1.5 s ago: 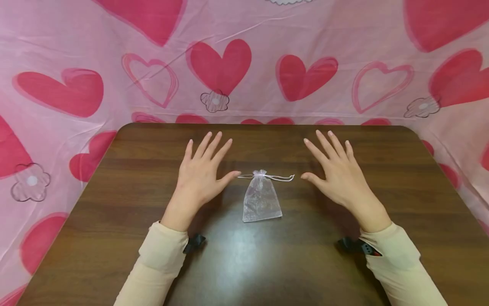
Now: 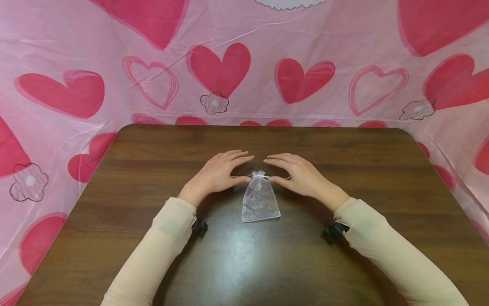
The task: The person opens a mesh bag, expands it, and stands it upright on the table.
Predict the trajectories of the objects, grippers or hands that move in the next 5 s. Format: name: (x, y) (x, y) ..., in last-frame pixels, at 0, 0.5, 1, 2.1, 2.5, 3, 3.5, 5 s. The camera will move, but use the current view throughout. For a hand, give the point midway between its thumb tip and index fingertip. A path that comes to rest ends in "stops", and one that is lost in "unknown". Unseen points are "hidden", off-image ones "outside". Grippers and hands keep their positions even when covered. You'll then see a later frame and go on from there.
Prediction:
sheer white mesh drawstring bag: (260, 200) (260, 200) (264, 202) (263, 195) (265, 188) stops
left hand: (252, 169) (254, 175) (258, 178) (258, 176) (259, 168) (260, 171) (257, 171) (250, 165)
right hand: (267, 172) (265, 175) (262, 179) (267, 172) (270, 169) (269, 172) (271, 172) (277, 168)

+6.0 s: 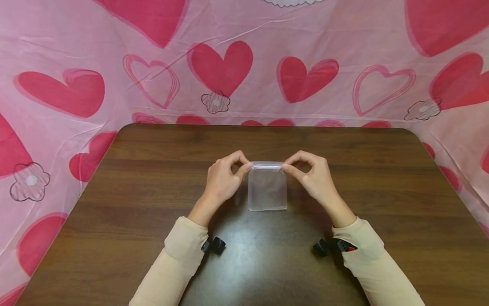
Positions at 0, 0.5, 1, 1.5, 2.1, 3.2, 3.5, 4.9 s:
sheer white mesh drawstring bag: (267, 187) (269, 193) (269, 191) (269, 193) (267, 185) (267, 179) (269, 169) (270, 155)
right hand: (284, 167) (285, 168) (286, 169) (288, 171) (283, 170) (287, 163) (294, 157) (283, 162)

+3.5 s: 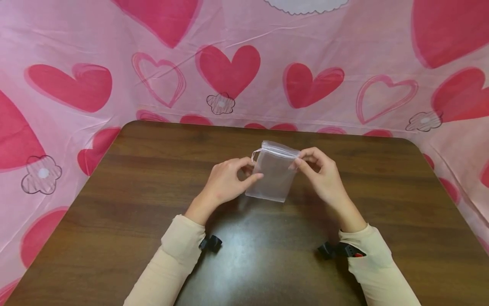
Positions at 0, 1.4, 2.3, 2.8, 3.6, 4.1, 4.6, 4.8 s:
sheer white mesh drawstring bag: (273, 173) (274, 158) (282, 157) (278, 167) (267, 173) (267, 181) (273, 178) (271, 175)
left hand: (259, 174) (254, 162) (270, 175) (264, 170) (256, 163) (260, 166) (261, 171) (261, 170)
right hand: (297, 161) (286, 166) (294, 160) (288, 169) (294, 163) (283, 173) (289, 168) (288, 167)

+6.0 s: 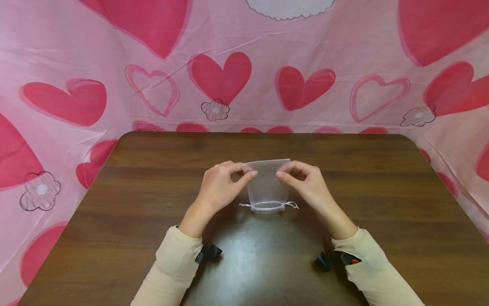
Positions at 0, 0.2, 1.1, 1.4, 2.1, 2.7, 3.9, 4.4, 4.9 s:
sheer white mesh drawstring bag: (267, 185) (266, 184) (266, 188) (266, 188) (269, 194) (270, 188) (263, 176) (270, 179) (264, 174)
left hand: (255, 175) (255, 176) (258, 175) (258, 172) (263, 182) (259, 179) (267, 180) (265, 177) (261, 176)

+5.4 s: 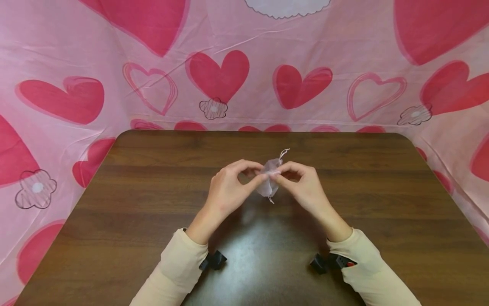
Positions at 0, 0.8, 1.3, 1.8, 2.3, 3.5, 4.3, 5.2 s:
left hand: (265, 174) (260, 171) (263, 172) (262, 173) (255, 168) (265, 171) (259, 175) (262, 178)

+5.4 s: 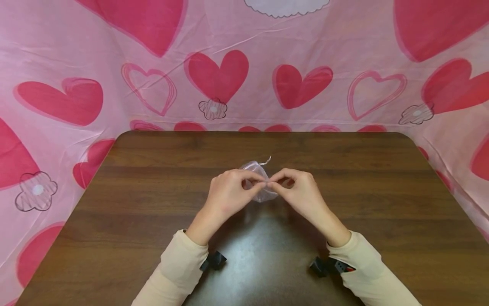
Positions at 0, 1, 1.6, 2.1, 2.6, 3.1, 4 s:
sheer white mesh drawstring bag: (260, 183) (260, 177) (258, 186) (259, 185) (259, 187) (263, 191) (264, 193)
left hand: (264, 183) (254, 169) (260, 174) (259, 173) (261, 172) (262, 176) (266, 180)

